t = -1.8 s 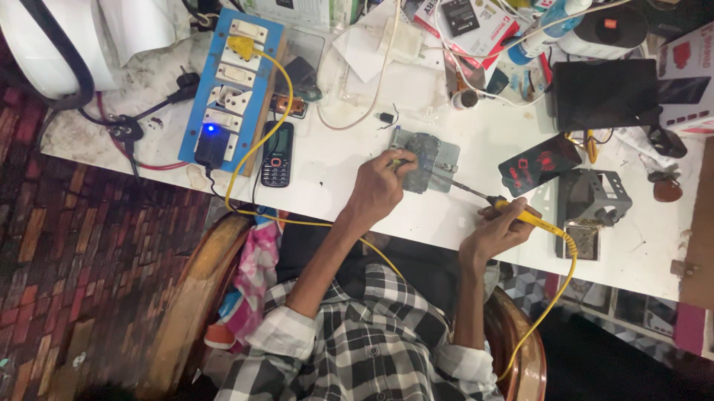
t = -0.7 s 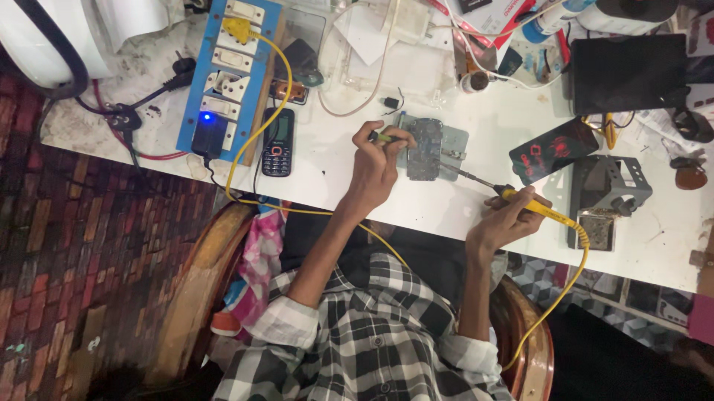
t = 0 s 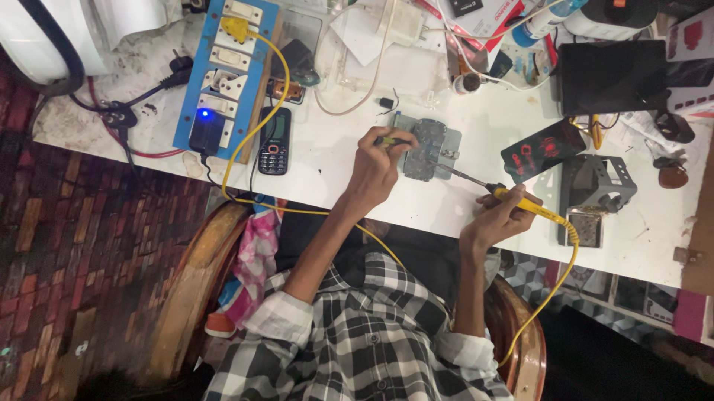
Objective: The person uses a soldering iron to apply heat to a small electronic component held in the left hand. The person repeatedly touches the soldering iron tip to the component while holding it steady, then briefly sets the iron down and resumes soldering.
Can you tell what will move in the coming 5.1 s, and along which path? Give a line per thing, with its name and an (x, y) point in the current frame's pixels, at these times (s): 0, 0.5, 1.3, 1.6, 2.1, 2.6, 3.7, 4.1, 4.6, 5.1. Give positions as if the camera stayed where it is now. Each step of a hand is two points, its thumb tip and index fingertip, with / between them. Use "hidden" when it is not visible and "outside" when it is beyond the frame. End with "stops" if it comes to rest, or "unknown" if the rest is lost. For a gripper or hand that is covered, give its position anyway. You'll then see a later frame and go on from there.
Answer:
small green-handled tool: (389, 141) (389, 141) (391, 145) (393, 147) (386, 142) (394, 147) (399, 153) (398, 153) (397, 151) (403, 158)
left hand: (403, 145)/(400, 144) (404, 144)/(388, 131) (403, 149)/(409, 153) (401, 151)/(404, 148) (397, 147)/(386, 130) (400, 155)/(410, 154) (405, 158)/(404, 147) (401, 158)/(403, 150) (400, 157)/(401, 146) (404, 158)/(412, 156)

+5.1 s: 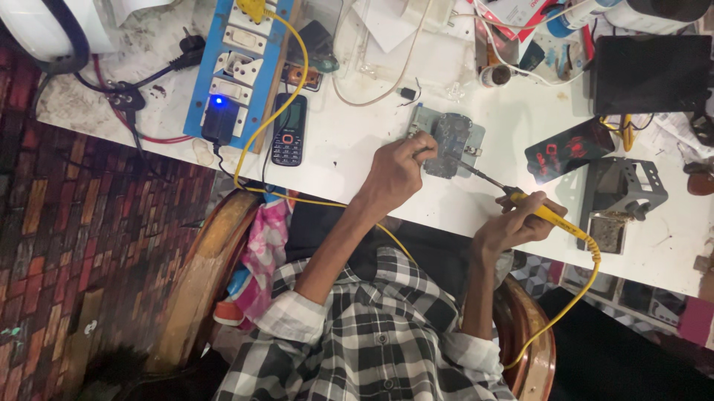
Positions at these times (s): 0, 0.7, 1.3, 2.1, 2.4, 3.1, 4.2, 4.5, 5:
left hand: (421, 151)/(430, 150) (420, 152)/(423, 148) (422, 149)/(422, 142) (418, 153)/(426, 148) (422, 151)/(423, 146) (419, 154)/(426, 149) (418, 150)/(416, 142) (417, 152)/(418, 141) (422, 151)/(423, 148)

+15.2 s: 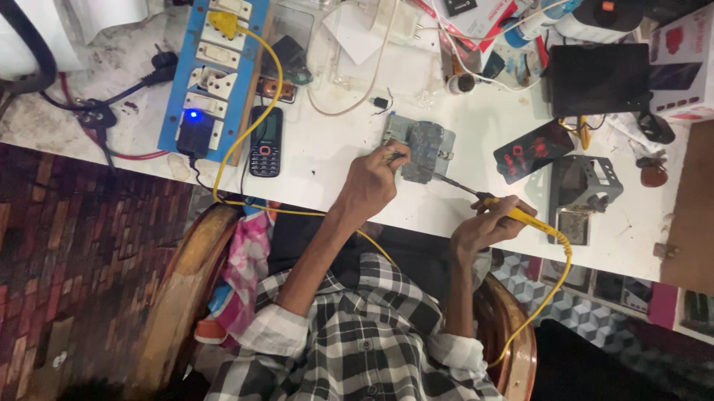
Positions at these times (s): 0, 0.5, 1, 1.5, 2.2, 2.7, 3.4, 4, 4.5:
yellow soldering iron: (502, 207) (503, 206) (502, 204) (506, 200) (497, 199) stops
small green-handled tool: (393, 157) (393, 157) (388, 156) (386, 154) (380, 157) stops
left hand: (400, 159)/(396, 159) (398, 161)/(396, 156) (393, 158)/(386, 150) (393, 159)/(389, 150) (390, 159)/(383, 154) (384, 158)/(378, 155) (384, 158)/(381, 157) (385, 160)/(387, 161) (385, 162)/(382, 158)
right hand: (517, 199)/(509, 198) (519, 197)/(508, 197) (519, 198)/(509, 198) (519, 189)/(506, 193) (509, 191)/(499, 194) (501, 189)/(496, 189) (504, 190)/(496, 189) stops

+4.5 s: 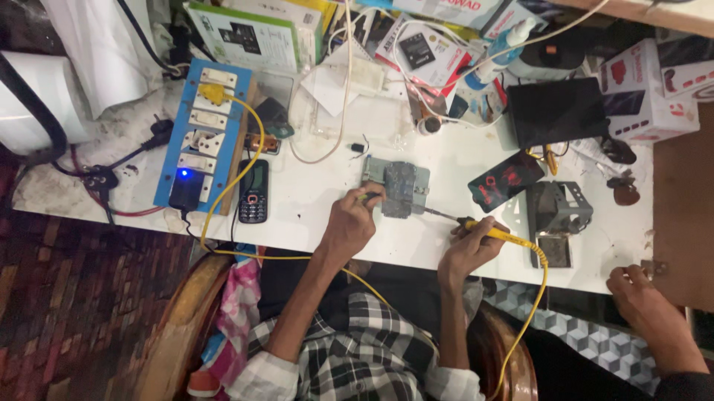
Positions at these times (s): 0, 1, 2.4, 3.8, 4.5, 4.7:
left hand: (370, 200)/(366, 197) (368, 199)/(361, 195) (380, 206)/(386, 203) (376, 194)/(378, 193) stops

